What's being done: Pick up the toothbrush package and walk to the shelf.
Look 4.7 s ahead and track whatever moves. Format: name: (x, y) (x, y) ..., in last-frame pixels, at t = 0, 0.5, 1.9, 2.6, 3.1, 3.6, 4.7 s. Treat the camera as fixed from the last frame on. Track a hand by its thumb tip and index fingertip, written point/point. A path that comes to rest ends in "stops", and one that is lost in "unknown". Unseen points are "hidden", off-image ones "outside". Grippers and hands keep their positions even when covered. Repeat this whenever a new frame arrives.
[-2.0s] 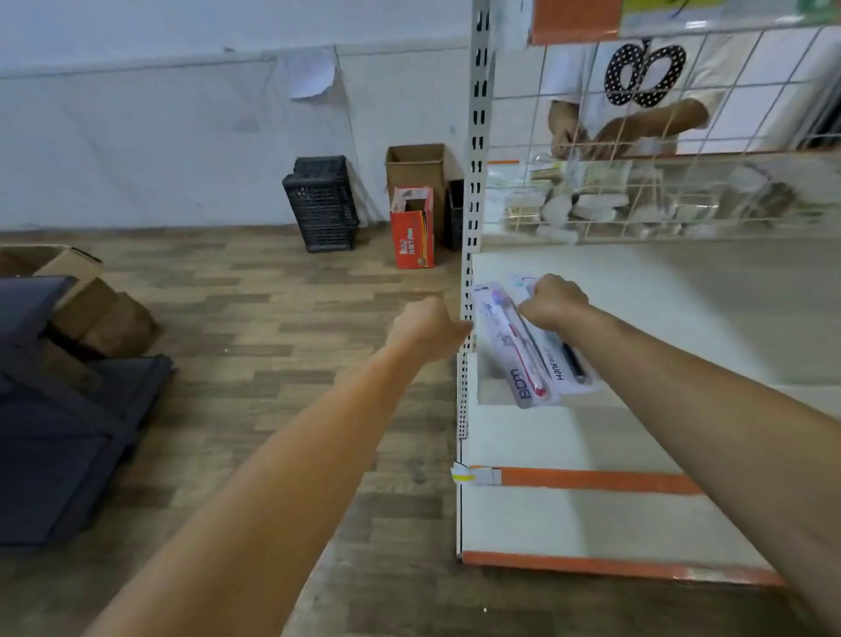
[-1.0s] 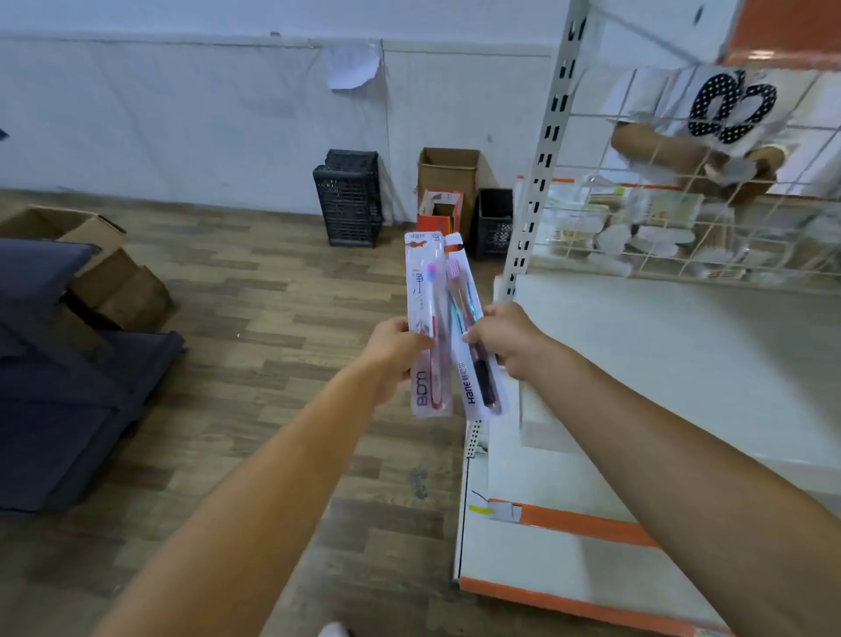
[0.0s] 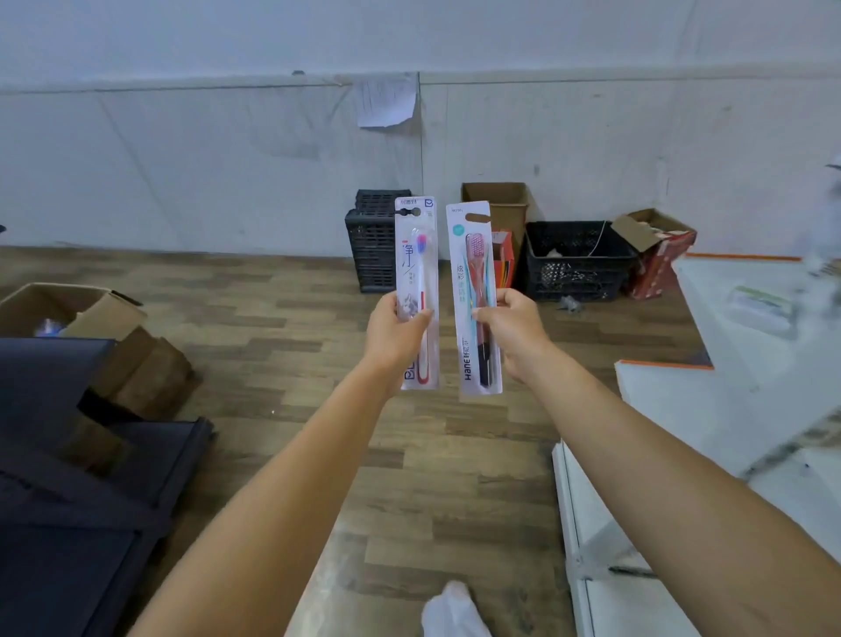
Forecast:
white BDM toothbrush package: (418, 293) (416, 159) (613, 96) (780, 91) outside outside outside
pink Hane toothbrush package: (476, 298) (462, 172) (630, 106) (793, 108) outside outside outside
left hand: (426, 308)/(420, 299) (423, 171)/(420, 164) (611, 99)/(614, 100) (779, 93)/(781, 94) outside outside outside
right hand: (476, 308)/(474, 298) (463, 184)/(462, 179) (629, 108)/(632, 107) (791, 111)/(796, 110) outside outside outside

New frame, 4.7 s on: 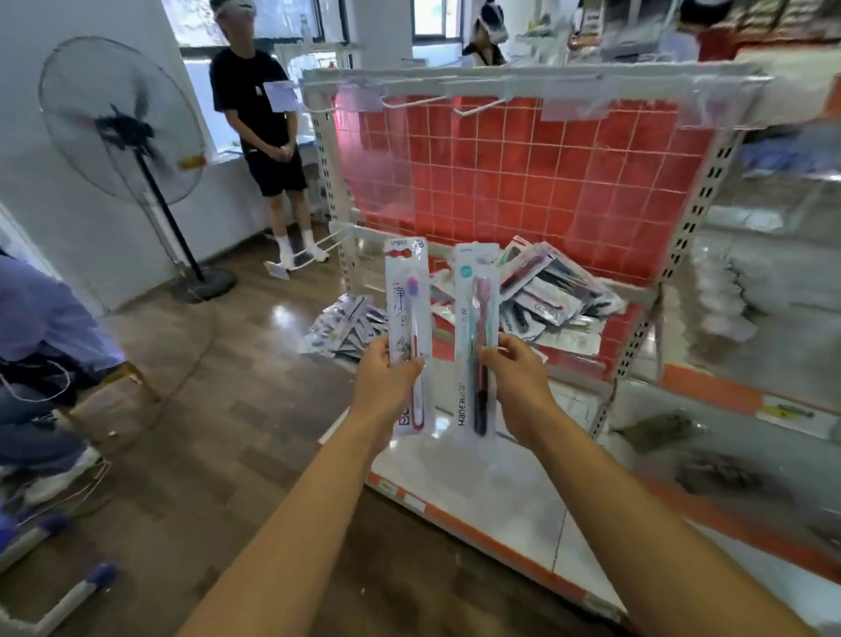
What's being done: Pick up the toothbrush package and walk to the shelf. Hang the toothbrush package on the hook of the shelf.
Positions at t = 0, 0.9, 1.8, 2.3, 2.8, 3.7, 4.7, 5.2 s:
white BDM toothbrush package: (409, 336) (558, 220) (626, 146) (613, 129) (592, 117) (548, 77) hidden hidden
pink Hane toothbrush package: (476, 341) (615, 274) (689, 197) (678, 189) (669, 150) stops
left hand: (425, 352)/(420, 335) (565, 253)/(569, 250) (628, 205)/(632, 201) (614, 197)/(619, 193) (595, 212)/(598, 196) (576, 189)/(582, 174) (539, 225)/(538, 202) (540, 230)/(542, 208)
right hand: (478, 342)/(474, 335) (618, 266)/(611, 269) (687, 187)/(681, 203) (678, 169)/(671, 188) (686, 170)/(677, 182) (558, 167)/(563, 155) unknown

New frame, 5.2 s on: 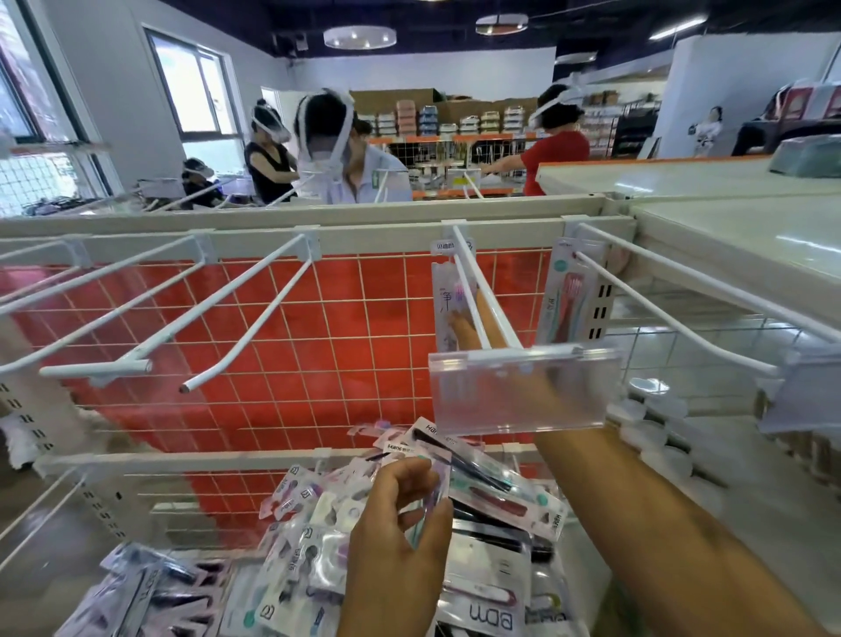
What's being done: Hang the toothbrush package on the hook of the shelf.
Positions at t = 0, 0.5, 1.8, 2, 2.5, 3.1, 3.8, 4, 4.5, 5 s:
purple Hane toothbrush package: (428, 506) (428, 506) (431, 534) (440, 519) (474, 501) (525, 499) (501, 513) (480, 522) (397, 522) (168, 548)
blue Hane toothbrush package: hidden (395, 621) (409, 559) (420, 551) (438, 540) (486, 550) (433, 540) (407, 533) (312, 546) (94, 549)
left hand: (447, 503)/(440, 469) (432, 507)/(425, 481) (395, 517)/(385, 475) (406, 519)/(415, 487) (432, 504)/(455, 466) (478, 517)/(500, 483) (463, 536)/(441, 474) (436, 532)/(423, 491) (326, 531)/(344, 518) (161, 521)/(162, 523)

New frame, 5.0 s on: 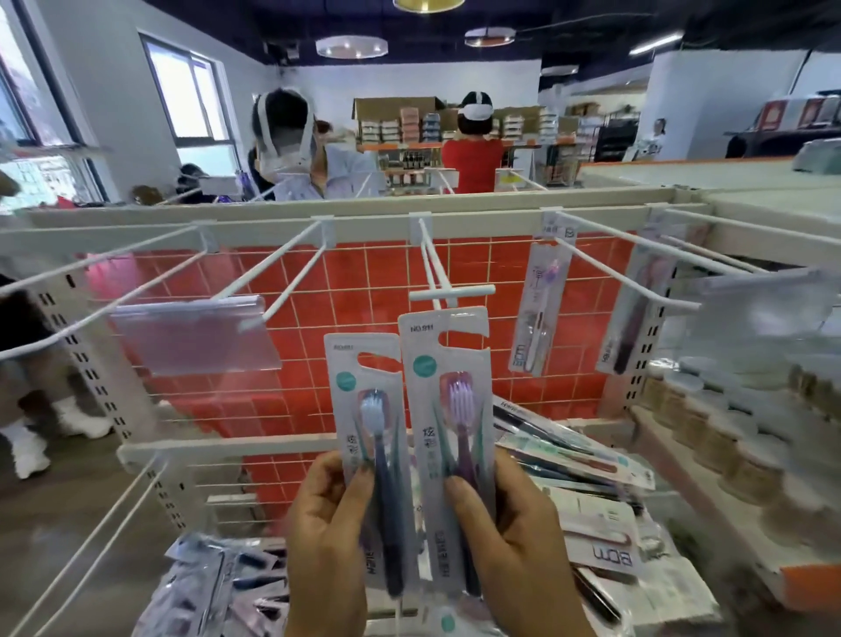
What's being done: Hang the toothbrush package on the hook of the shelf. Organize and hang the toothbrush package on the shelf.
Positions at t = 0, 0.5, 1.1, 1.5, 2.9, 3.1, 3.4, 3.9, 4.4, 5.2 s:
purple Hane toothbrush package: (453, 453) (449, 437) (429, 312) (423, 307) stops
blue Hane toothbrush package: (374, 462) (358, 448) (339, 438) (321, 439) (293, 405) (313, 360) (322, 339) (334, 310) stops
white BDM toothbrush package: hidden hidden hidden hidden hidden hidden hidden (478, 509) (504, 512) (525, 489)
left hand: (382, 454)/(384, 456) (375, 443)/(367, 446) (346, 448)/(349, 442) (329, 448)/(334, 440) (292, 402)/(296, 403) (306, 368)/(312, 372) unknown
right hand: (450, 484)/(434, 462) (436, 452)/(428, 449) (428, 322)/(422, 322) (432, 335)/(450, 325) (396, 412)/(383, 410) (408, 415)/(395, 414) (432, 414)/(417, 415) (477, 419)/(467, 413) (497, 484)/(496, 446) (502, 504)/(490, 442)

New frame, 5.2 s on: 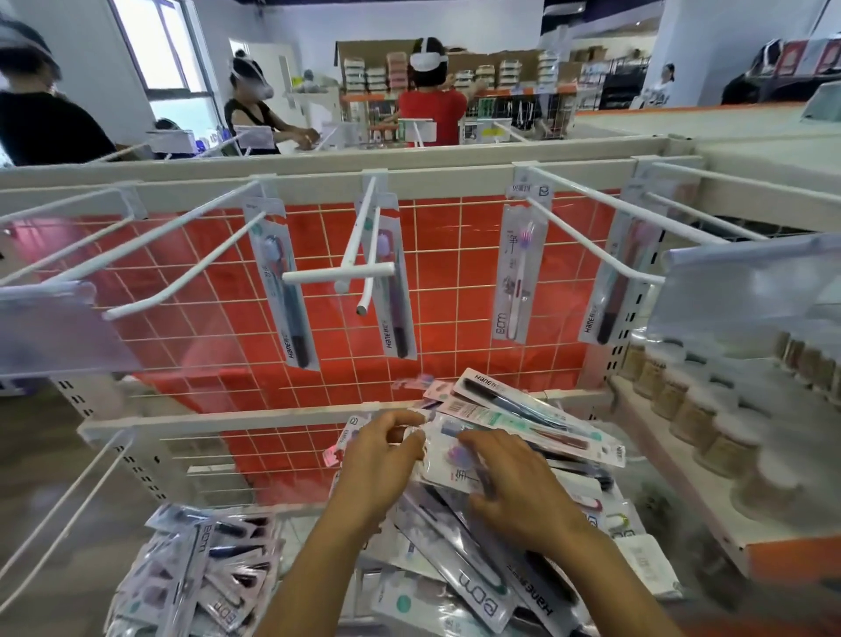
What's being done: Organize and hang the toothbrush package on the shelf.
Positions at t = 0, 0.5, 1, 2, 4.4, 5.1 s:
white BDM toothbrush package: (484, 473) (512, 426) (493, 405) (600, 408) (523, 276) (523, 276)
white BDM toothbrush package: (447, 453) (485, 392) (455, 390) (503, 389) (481, 413) (463, 413)
left hand: (419, 430)/(428, 417) (506, 435)/(502, 402) (498, 428)/(499, 396) (493, 399)/(553, 390) (485, 401)/(504, 400) (453, 401)/(485, 400)
right hand: (462, 486)/(452, 421) (464, 390)/(488, 338) (483, 384)/(484, 366) (615, 424)/(589, 410) (557, 317)/(545, 329) (498, 332)/(546, 316)

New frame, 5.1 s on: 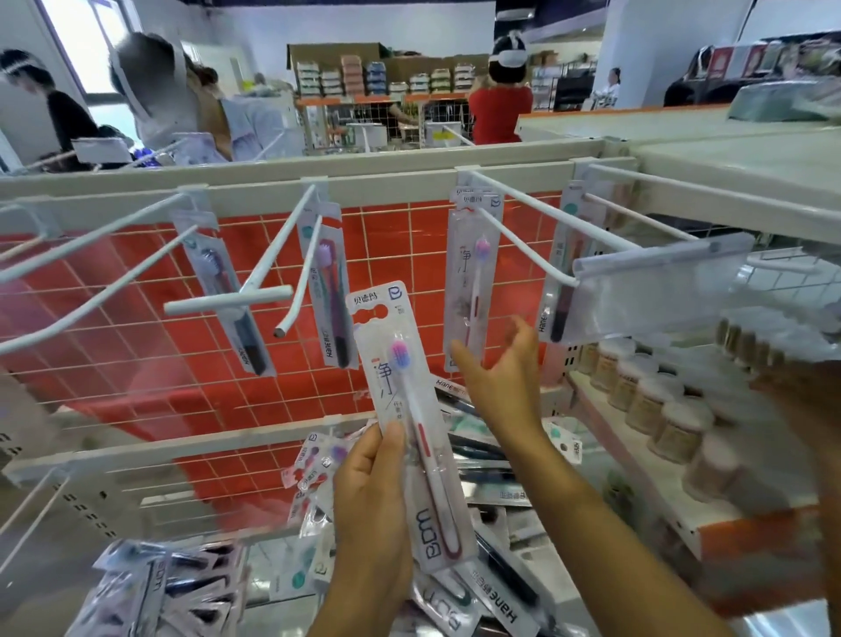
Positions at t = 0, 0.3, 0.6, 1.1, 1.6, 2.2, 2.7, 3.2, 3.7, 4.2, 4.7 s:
white BDM toothbrush package: (470, 280) (487, 274) (498, 265) (450, 277) stops
white BDM toothbrush package: (413, 427) (408, 438) (417, 438) (467, 409) (550, 397) (569, 390) (526, 338) (477, 275) stops
blue-bristled Hane toothbrush package: hidden hidden hidden hidden hidden hidden hidden (476, 545) (471, 544) (428, 520) (426, 507)
left hand: (401, 415)/(433, 412) (399, 429)/(422, 411) (408, 426)/(437, 415) (466, 412)/(482, 394) (549, 423)/(563, 402) (548, 440)/(565, 410) (489, 442)/(495, 414) (441, 458)/(443, 429) (407, 487)/(405, 462) (380, 497)/(354, 477) (373, 497)/(341, 472)
right hand: (448, 339)/(496, 319) (471, 308)/(491, 306) (492, 324)/(508, 332) (505, 337)/(498, 340) (548, 387)/(529, 376) (568, 392)/(554, 395) (519, 320)/(506, 333) (479, 313)/(469, 329) (430, 517)/(454, 469) (404, 554)/(429, 463) (405, 544)/(429, 455)

